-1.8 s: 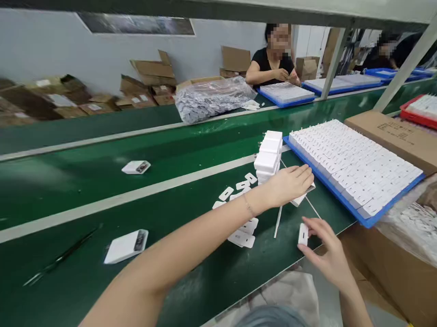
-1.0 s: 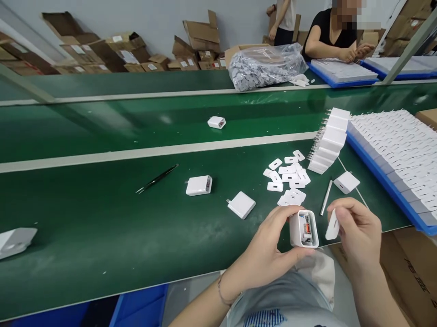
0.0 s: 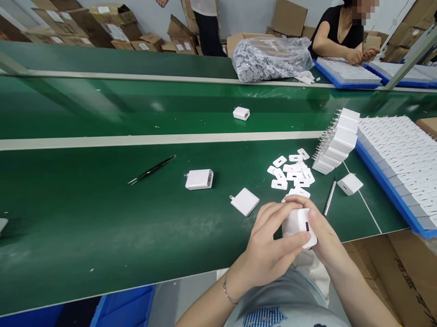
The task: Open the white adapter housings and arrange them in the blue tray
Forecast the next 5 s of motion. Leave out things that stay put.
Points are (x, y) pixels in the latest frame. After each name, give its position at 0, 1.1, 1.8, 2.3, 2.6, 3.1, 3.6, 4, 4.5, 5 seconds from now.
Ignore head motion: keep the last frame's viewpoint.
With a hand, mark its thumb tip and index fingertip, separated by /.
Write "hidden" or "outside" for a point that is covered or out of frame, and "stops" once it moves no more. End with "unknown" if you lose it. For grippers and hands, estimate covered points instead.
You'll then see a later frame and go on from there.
white adapter housing: (298, 227) (311, 216) (310, 210) (309, 200) (362, 184) (354, 180) stops
white adapter housing: (244, 202) (244, 202) (244, 202) (244, 202) (244, 202) (252, 200) (362, 195) (359, 177) stops
white adapter housing: (241, 114) (241, 114) (241, 114) (241, 114) (241, 114) (241, 114) (241, 114) (241, 114) (346, 97) (330, 103)
left hand: (296, 237)/(316, 242) (322, 241)/(303, 200) (316, 226)/(306, 201) (307, 197)/(318, 201) (270, 208)/(273, 191) (243, 201)/(261, 192) (328, 192)/(338, 179) (316, 124)/(320, 112) (331, 120)/(332, 114) (321, 116)/(318, 113)
right hand: (305, 208)/(287, 197) (328, 230)/(313, 230) (325, 216)/(307, 221) (305, 214)/(308, 188) (361, 193)/(360, 173) (363, 187)/(345, 173) (366, 200)/(362, 178) (372, 176)/(346, 171) unknown

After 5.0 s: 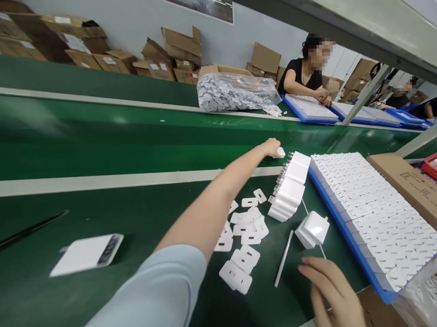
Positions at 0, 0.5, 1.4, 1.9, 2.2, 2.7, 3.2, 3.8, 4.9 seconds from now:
white adapter housing: (280, 152) hidden hidden hidden hidden hidden hidden outside (326, 233)
white slotted cover plate: hidden (259, 228) outside outside outside outside hidden hidden hidden
left hand: (284, 153)/(281, 149) outside/(119, 298) outside outside outside unknown
right hand: (313, 289)/(294, 276) (266, 235)/(256, 224) outside outside unknown

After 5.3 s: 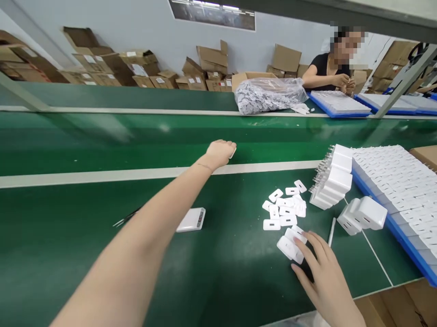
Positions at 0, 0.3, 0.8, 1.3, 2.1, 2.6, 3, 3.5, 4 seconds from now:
white adapter housing: (231, 151) (237, 236) outside outside outside outside outside (417, 231) (378, 207)
white slotted cover plate: hidden (289, 244) outside outside outside hidden hidden hidden hidden
left hand: (244, 152)/(242, 145) (246, 236)/(246, 205) outside/(235, 312) outside outside/(272, 297) outside/(274, 314) outside/(277, 302) (298, 319)/(302, 279) (257, 281)/(262, 260)
right hand: (296, 261)/(293, 238) (291, 249)/(288, 240) outside outside outside/(298, 292) outside outside (400, 230)/(405, 207) (393, 230)/(405, 201)

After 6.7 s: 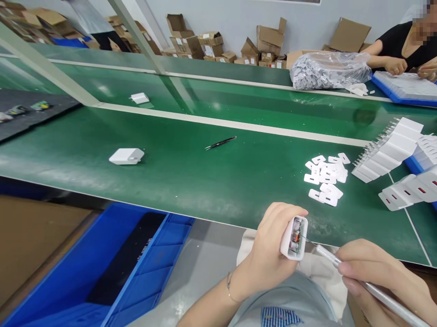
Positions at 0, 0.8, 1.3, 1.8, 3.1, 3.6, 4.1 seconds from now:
silver craft knife: (365, 284) (349, 278) (364, 290) hidden hidden hidden hidden
left hand: (294, 237)/(310, 219) (297, 236)/(308, 216) (301, 234)/(312, 236) (295, 233)/(311, 241) (295, 234)/(301, 223) stops
right hand: (343, 276)/(339, 282) (344, 291)/(338, 277) (349, 292)/(345, 287) unknown

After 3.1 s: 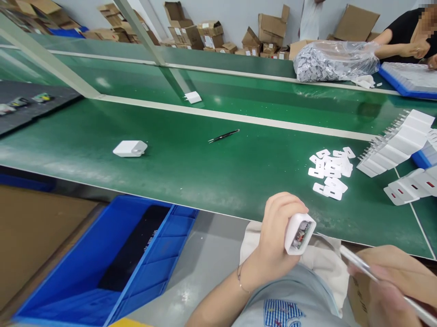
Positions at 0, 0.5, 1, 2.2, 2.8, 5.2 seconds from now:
white adapter housing: (299, 233) (295, 227) (297, 227) (300, 225) (301, 227) (305, 235)
left hand: (301, 225)/(309, 214) (298, 228)/(305, 213) (296, 226)/(306, 212) (304, 227)/(311, 214) (301, 226)/(311, 213) (312, 230)/(315, 219)

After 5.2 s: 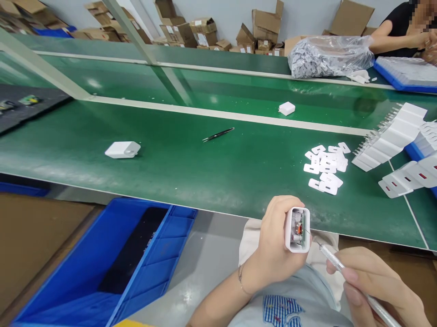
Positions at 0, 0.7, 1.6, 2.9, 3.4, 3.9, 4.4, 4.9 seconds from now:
white adapter housing: (298, 230) (298, 231) (304, 238) (261, 165) (255, 160) stops
white adapter housing: (287, 108) (287, 108) (287, 108) (287, 108) (380, 94) (342, 99) (299, 146) (275, 162)
silver craft knife: hidden (346, 278) (352, 239) outside (412, 201) (392, 185) (357, 172) (357, 172)
left hand: (305, 225)/(306, 213) (304, 225)/(306, 215) (307, 239)/(316, 223) (277, 174)/(264, 162) (365, 115)/(360, 107) (323, 112)/(317, 108) (294, 189)/(286, 178) (299, 194)/(299, 183)

